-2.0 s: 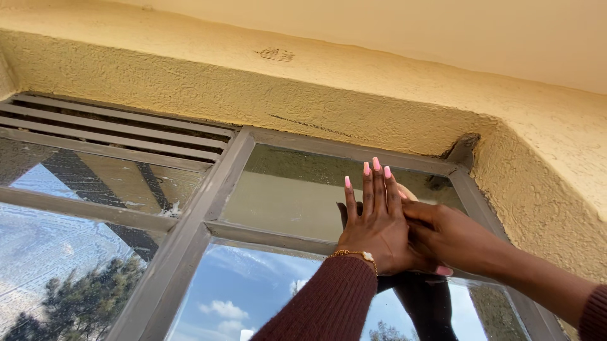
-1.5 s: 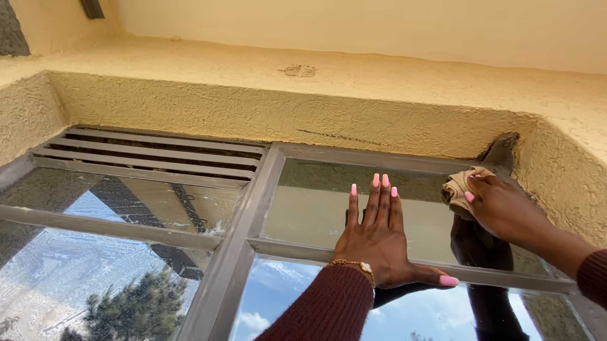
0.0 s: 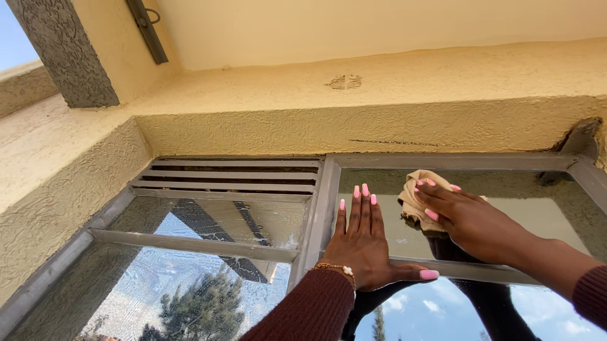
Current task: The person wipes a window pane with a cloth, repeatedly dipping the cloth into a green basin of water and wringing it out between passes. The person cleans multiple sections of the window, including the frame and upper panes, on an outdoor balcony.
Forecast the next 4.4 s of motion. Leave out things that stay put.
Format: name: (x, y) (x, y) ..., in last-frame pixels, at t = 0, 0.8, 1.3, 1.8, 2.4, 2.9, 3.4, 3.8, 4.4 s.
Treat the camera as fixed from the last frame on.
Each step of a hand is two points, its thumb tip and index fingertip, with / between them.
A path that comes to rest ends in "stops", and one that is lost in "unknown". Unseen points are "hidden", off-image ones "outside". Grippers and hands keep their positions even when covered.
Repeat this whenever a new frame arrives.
beige cleaning cloth: (423, 197) (423, 182) (437, 217) (396, 182) (358, 212) (391, 232) (541, 243) outside outside
left hand: (426, 282)/(371, 198) (422, 277)/(373, 198) (423, 286)/(369, 204) (427, 281)/(367, 201) (399, 292)/(352, 214) (438, 302)/(381, 226) outside/(534, 241) outside outside
right hand: (430, 214)/(413, 189) (424, 198)/(418, 174) (447, 226)/(419, 200) (391, 199)/(387, 174) (358, 243)/(352, 238) (394, 259)/(390, 253) (556, 276)/(545, 268) outside outside

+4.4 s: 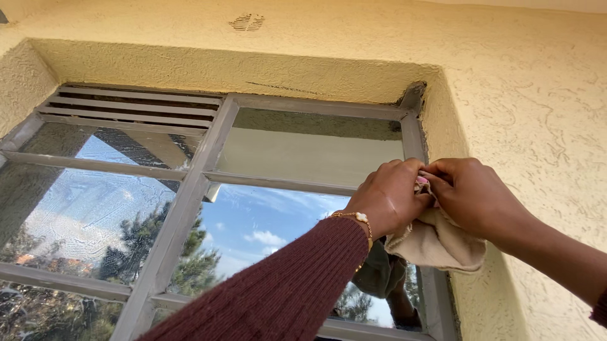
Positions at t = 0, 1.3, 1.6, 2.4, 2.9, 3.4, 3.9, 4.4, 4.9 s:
beige cleaning cloth: (434, 237) outside outside hidden hidden hidden hidden hidden hidden
left hand: (430, 199)/(418, 178) outside outside unknown
right hand: (428, 180)/(423, 183) outside outside outside unknown

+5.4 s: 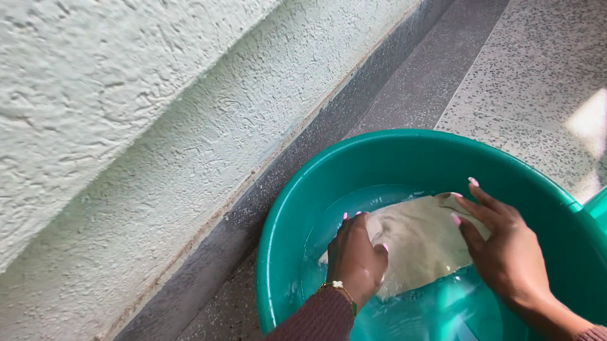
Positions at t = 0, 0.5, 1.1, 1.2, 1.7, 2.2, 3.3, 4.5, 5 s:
beige cleaning cloth: (417, 242) (405, 232) (402, 235) (398, 234) (421, 256) (411, 240) (448, 209) hidden hidden
left hand: (381, 247)/(362, 214) (404, 288)/(390, 231) (385, 270)/(383, 252) (391, 254)/(390, 242) (378, 218)/(371, 223) (421, 289)/(402, 219) (413, 206)/(415, 232) unknown
right hand: (456, 224)/(455, 196) (411, 265)/(397, 227) (421, 268)/(409, 234) (423, 267)/(412, 237) (464, 241)/(458, 223) (406, 273)/(403, 218) (460, 195)/(453, 193) unknown

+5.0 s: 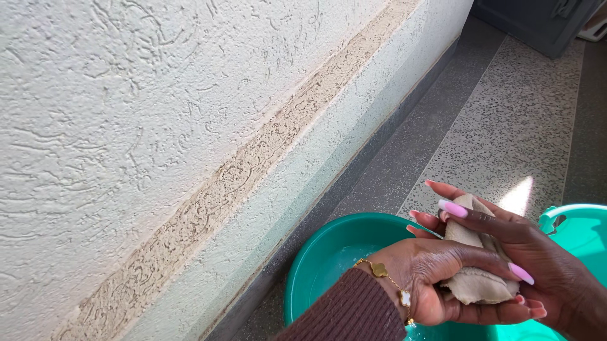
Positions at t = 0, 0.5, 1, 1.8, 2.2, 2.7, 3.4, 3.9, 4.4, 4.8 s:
beige cleaning cloth: (476, 254) (467, 233) (466, 227) (469, 259) (467, 245) (516, 155) hidden hidden hidden hidden
left hand: (492, 296)/(496, 281) (508, 285)/(494, 278) (523, 265)/(519, 277) (483, 288)/(460, 286) (474, 273)/(430, 254) (560, 194)/(459, 172) unknown
right hand: (455, 203)/(439, 195) (473, 178)/(445, 176) (462, 184)/(436, 179) (443, 187)/(441, 212) (456, 185)/(468, 196) (540, 74)/(477, 127) unknown

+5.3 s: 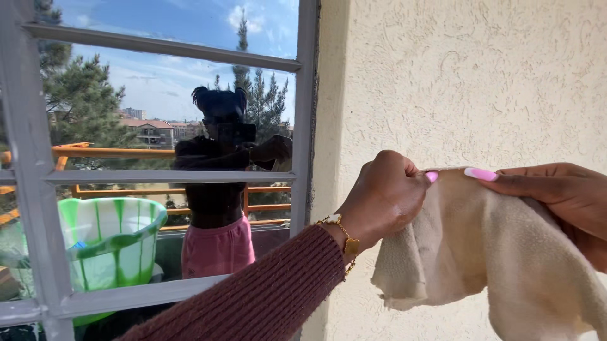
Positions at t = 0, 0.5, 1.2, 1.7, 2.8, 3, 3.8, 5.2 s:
beige cleaning cloth: (479, 246) (364, 236) (131, 235) (6, 281) outside outside outside outside
left hand: (435, 175)/(418, 198) (372, 194)/(363, 185) (92, 179)/(110, 182) (7, 219)/(9, 233) outside outside outside outside
right hand: (483, 179)/(471, 201) (399, 149)/(379, 168) (134, 260)/(149, 209) outside outside outside outside outside

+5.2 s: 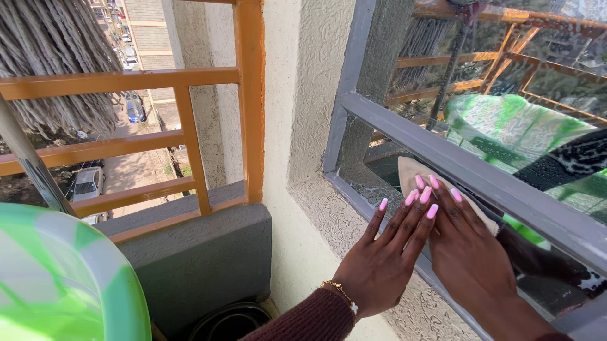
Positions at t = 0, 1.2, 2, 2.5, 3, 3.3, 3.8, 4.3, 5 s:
beige cleaning cloth: (438, 197) (400, 168) (387, 163) (353, 134) (339, 163) (362, 177) (346, 150) (348, 179) (432, 243)
left hand: (403, 265)/(427, 209) (359, 245)/(377, 197) (343, 234)/(355, 191) (334, 233)/(349, 190) (336, 242)/(334, 181) (337, 244)/(331, 185) (349, 257)/(324, 186) (358, 273)/(338, 196) outside/(400, 253)
right hand: (438, 239)/(420, 193) (401, 202)/(388, 164) (392, 198)/(378, 161) (357, 163)/(344, 131) (346, 191)/(331, 168) (374, 203)/(366, 188) (355, 178)/(338, 149) (358, 210)/(344, 192) (449, 266)/(417, 260)

